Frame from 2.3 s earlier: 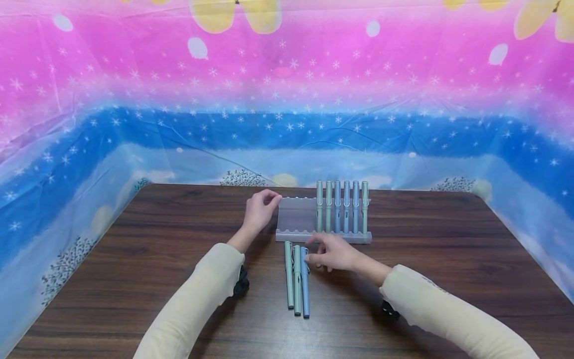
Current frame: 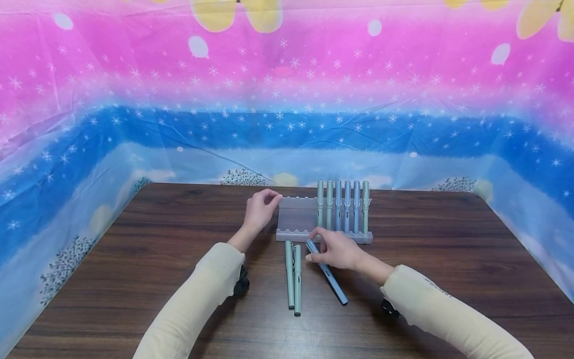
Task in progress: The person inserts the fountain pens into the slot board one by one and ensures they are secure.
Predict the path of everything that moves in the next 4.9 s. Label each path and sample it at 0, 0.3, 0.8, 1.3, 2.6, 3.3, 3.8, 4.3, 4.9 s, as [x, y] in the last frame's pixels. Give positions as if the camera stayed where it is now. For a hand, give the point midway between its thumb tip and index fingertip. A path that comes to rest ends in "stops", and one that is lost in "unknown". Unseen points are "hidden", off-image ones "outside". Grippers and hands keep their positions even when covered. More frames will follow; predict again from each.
blue fountain pen: [327, 272] [324, 266] [323, 249] [322, 229] [317, 200] [312, 206] stops
right hand: [301, 244] [300, 237] [303, 219] [307, 200] [309, 177] [303, 184] stops

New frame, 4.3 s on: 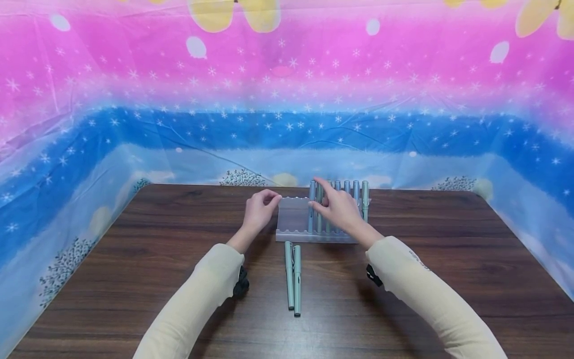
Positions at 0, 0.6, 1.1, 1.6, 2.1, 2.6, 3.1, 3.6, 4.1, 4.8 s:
pale green fountain pen: [297, 281] [297, 281] [297, 281] [297, 281] [297, 281] [297, 281] [297, 281] [297, 281] [303, 282] [308, 284]
right hand: [305, 189] [303, 188] [303, 189] [306, 192] [305, 215] [301, 233] [295, 241] [288, 248] [291, 252] [295, 254]

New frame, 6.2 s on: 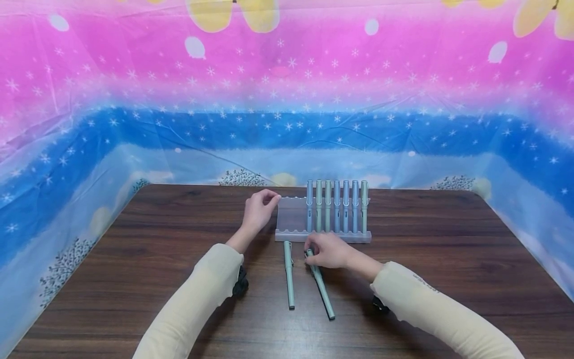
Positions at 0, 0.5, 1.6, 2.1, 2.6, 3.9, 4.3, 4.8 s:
pale green fountain pen: [320, 284] [317, 277] [309, 220] [309, 203] [305, 201] [299, 207] stops
right hand: [299, 251] [297, 243] [301, 191] [302, 176] [301, 177] [292, 189] stops

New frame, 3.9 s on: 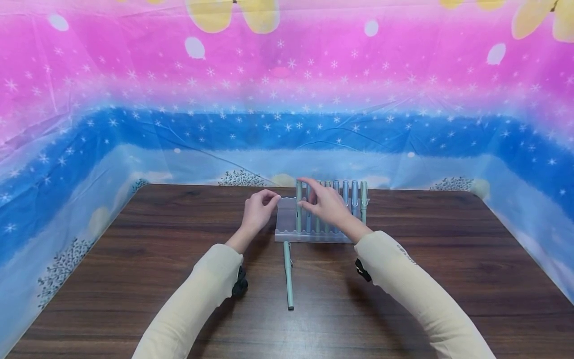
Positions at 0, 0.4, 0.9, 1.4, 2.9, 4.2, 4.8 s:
pale green fountain pen: [288, 276] [288, 276] [288, 276] [288, 276] [288, 276] [308, 277] [312, 277]
right hand: [292, 190] [293, 189] [294, 187] [297, 202] [284, 245] [285, 252] [287, 251]

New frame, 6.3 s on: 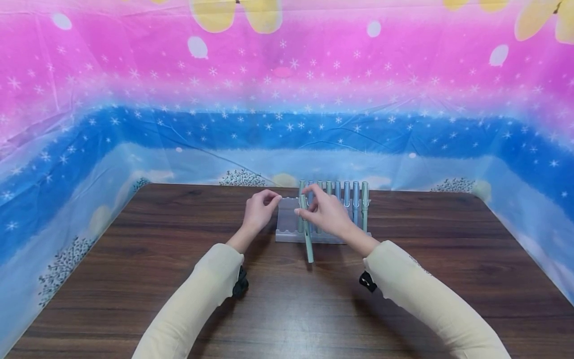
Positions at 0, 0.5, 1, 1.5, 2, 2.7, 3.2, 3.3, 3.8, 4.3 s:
pale green fountain pen: [307, 229] [302, 212] [302, 204] [297, 202] [295, 208] stops
right hand: [293, 201] [292, 186] [293, 178] [291, 177] [289, 185] stops

